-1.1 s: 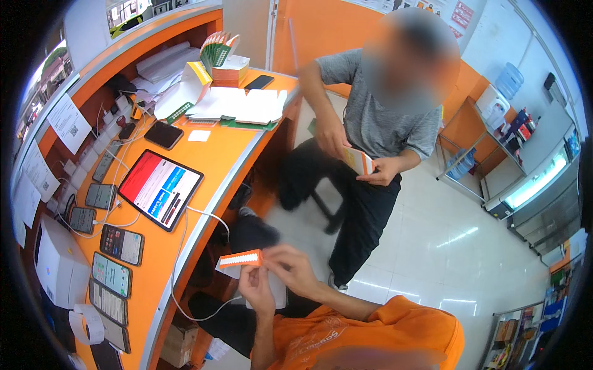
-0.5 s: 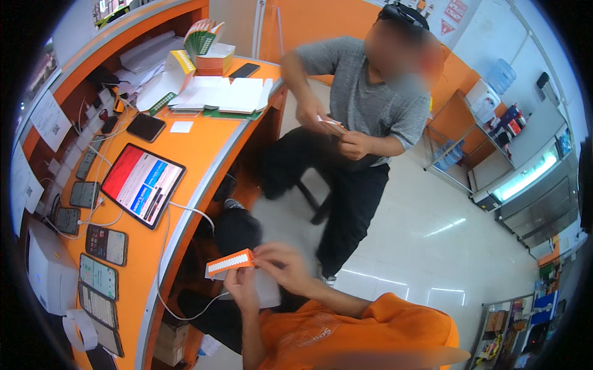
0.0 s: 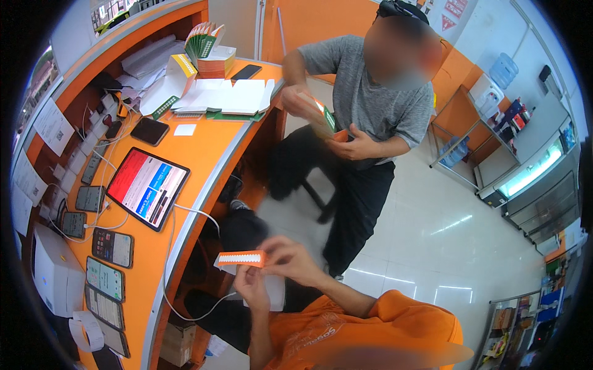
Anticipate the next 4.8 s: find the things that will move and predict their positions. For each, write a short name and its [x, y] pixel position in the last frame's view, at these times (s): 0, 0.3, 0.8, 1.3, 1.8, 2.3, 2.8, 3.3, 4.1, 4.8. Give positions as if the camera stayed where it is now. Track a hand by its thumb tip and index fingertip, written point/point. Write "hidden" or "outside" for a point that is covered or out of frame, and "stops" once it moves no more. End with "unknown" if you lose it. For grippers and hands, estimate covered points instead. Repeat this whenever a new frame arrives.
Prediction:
orange and white paper food box: [250, 273] [265, 273] [271, 285] [270, 287] [272, 293] [242, 291] [243, 254] [264, 278] [261, 300] [255, 294]
left hand: [260, 268]/[257, 261] [259, 271]/[261, 266] [243, 274]/[239, 265] [241, 274]/[239, 266] [242, 274]/[242, 272] [249, 278]/[253, 270] [291, 279]/[289, 271] [299, 294]/[294, 291] [297, 302]/[297, 302] [294, 292]/[294, 291]
right hand: [264, 270]/[267, 266] [274, 254]/[274, 240] [282, 256]/[278, 247] [276, 260]/[273, 250] [271, 265]/[267, 257] [268, 284]/[257, 265] [295, 284]/[287, 268] [301, 287]/[300, 285] [302, 297]/[301, 294] [298, 287]/[296, 285]

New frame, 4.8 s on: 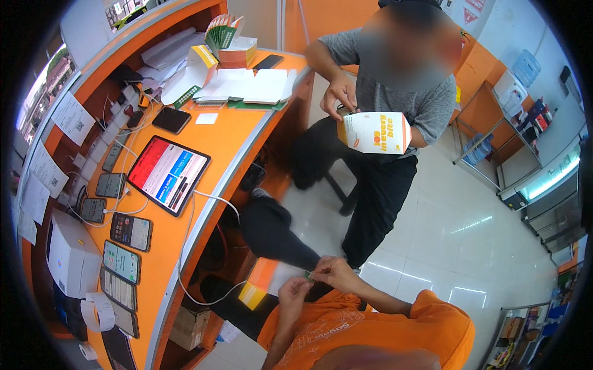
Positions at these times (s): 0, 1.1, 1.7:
orange and white paper food box: [270, 282] [268, 260] [269, 252]
left hand: [308, 282]/[309, 281] [310, 273]/[309, 267] [309, 265]/[305, 261]
right hand: [313, 277]/[311, 275] [315, 266]/[315, 265] [311, 263]/[311, 261]

